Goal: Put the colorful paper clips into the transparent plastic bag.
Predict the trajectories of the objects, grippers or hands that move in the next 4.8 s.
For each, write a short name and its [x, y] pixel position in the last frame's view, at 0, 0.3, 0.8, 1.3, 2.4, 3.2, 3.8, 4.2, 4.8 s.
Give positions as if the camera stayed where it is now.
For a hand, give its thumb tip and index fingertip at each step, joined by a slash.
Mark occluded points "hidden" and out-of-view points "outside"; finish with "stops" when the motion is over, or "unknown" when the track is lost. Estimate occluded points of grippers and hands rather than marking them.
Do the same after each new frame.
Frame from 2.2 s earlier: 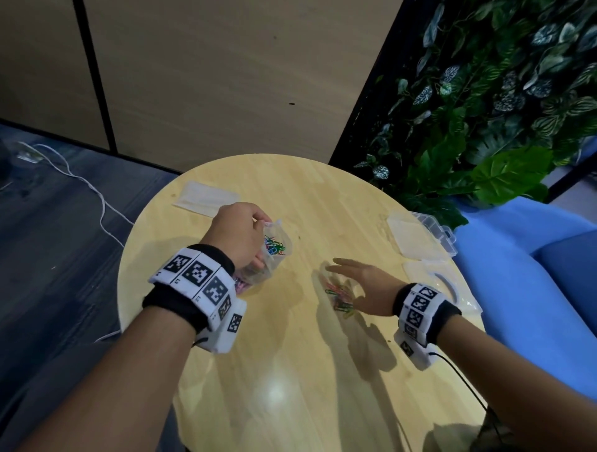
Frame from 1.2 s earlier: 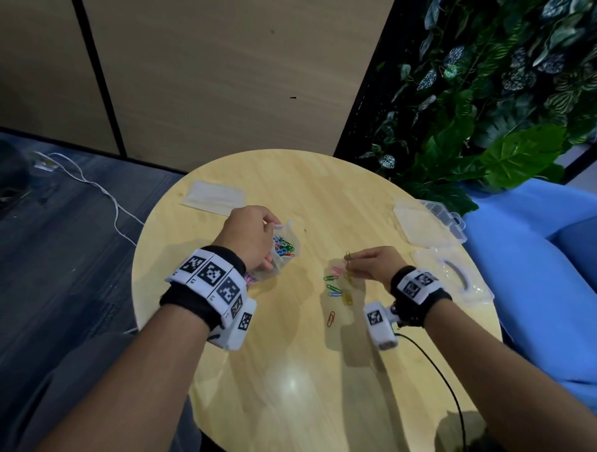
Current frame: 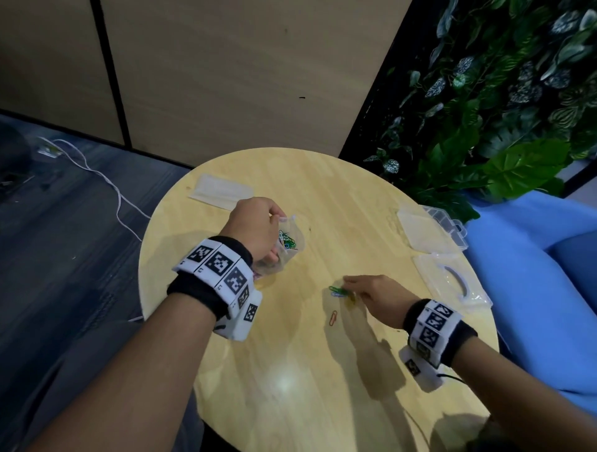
transparent plastic bag with paper clips: [284, 246] [283, 247] [281, 248] [284, 249] [282, 249] [282, 252] [276, 258] [282, 252] [282, 252]
bunch of colorful paper clips: [339, 292] [337, 292] [328, 309] [326, 301] hidden [331, 318] [285, 243] hidden hidden
yellow paper clips: [350, 301] [350, 301] [350, 301] [350, 301] [350, 301] [350, 301] [350, 301] [350, 301] [313, 324]
right hand: [358, 290]/[340, 279] [320, 321]/[323, 286] [338, 314]/[335, 322] [339, 272]/[341, 275] [311, 333]/[295, 297] [331, 317]/[325, 322] [294, 238]/[279, 233] [328, 321]/[339, 318] [320, 327]/[311, 323]

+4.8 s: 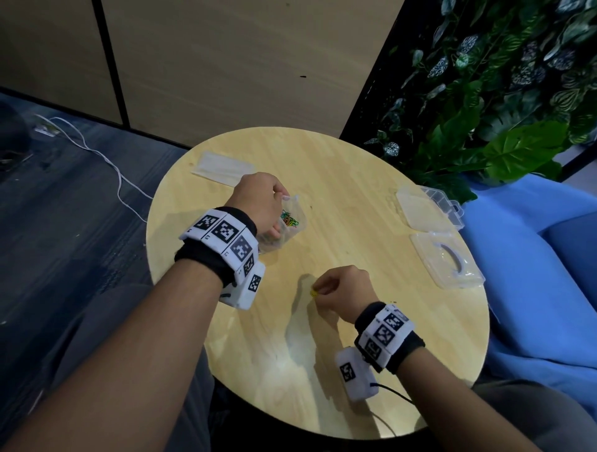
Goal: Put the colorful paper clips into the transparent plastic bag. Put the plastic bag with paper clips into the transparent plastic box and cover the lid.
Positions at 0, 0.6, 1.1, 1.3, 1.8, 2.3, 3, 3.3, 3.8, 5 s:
transparent plastic bag with paper clips: [285, 224] [285, 223] [286, 225] [285, 224] [287, 225] [290, 228] [302, 254] [298, 252] [291, 248] [314, 235]
yellow paper clips: [314, 294] [315, 289] [320, 274] [324, 276] [330, 292] [314, 212] hidden hidden hidden hidden
transparent plastic box: [429, 208] [429, 208] [429, 208] [429, 208] [429, 208] [429, 208] [429, 208] [429, 208] [429, 208] [404, 205]
left hand: [279, 190]/[288, 199] [281, 192]/[289, 201] [281, 192]/[291, 203] [280, 192]/[289, 203] [281, 192]/[289, 201] [284, 193]/[292, 203] [298, 204]/[307, 215] [289, 201]/[298, 212] [303, 206]/[295, 214] [226, 198]/[230, 181]
right hand: [321, 296]/[313, 292] [320, 303]/[315, 300] [332, 274]/[318, 269] [328, 280]/[324, 277] [335, 296]/[335, 292] [318, 216]/[322, 216] [319, 233]/[317, 240] [309, 225]/[304, 226] [299, 215]/[298, 224] [394, 223]/[383, 214]

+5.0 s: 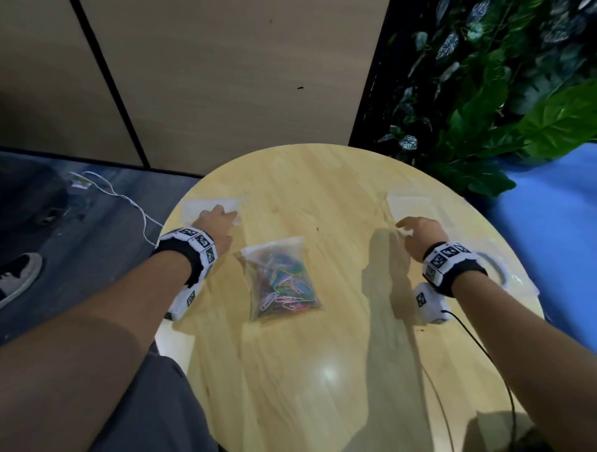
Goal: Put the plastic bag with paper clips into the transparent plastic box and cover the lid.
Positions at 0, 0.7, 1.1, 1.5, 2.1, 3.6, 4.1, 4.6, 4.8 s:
empty flat plastic bag: [211, 211] [231, 244] [378, 273] [391, 287] [385, 300] hidden hidden hidden hidden
transparent plastic box: [422, 212] [360, 292] [363, 297] stops
transparent box lid with handle: [497, 269] [497, 269] [497, 269] [497, 269] [485, 270] [374, 280] [375, 281] [377, 292] [381, 295]
left hand: [227, 234]/[231, 215] [215, 255]/[221, 247] [345, 243]/[362, 245] [357, 294]/[368, 268] [359, 279]/[364, 271] [330, 284]/[326, 259] [344, 282]/[331, 261] [341, 293]/[331, 284] [334, 292]/[335, 295]
right hand: [413, 234]/[400, 225] [368, 312]/[366, 296] [375, 286]/[383, 238] [400, 278]/[403, 284] [471, 285]/[524, 284] [419, 273]/[423, 252] [414, 288]/[421, 269] [418, 296]/[421, 301] [420, 300]/[427, 312]

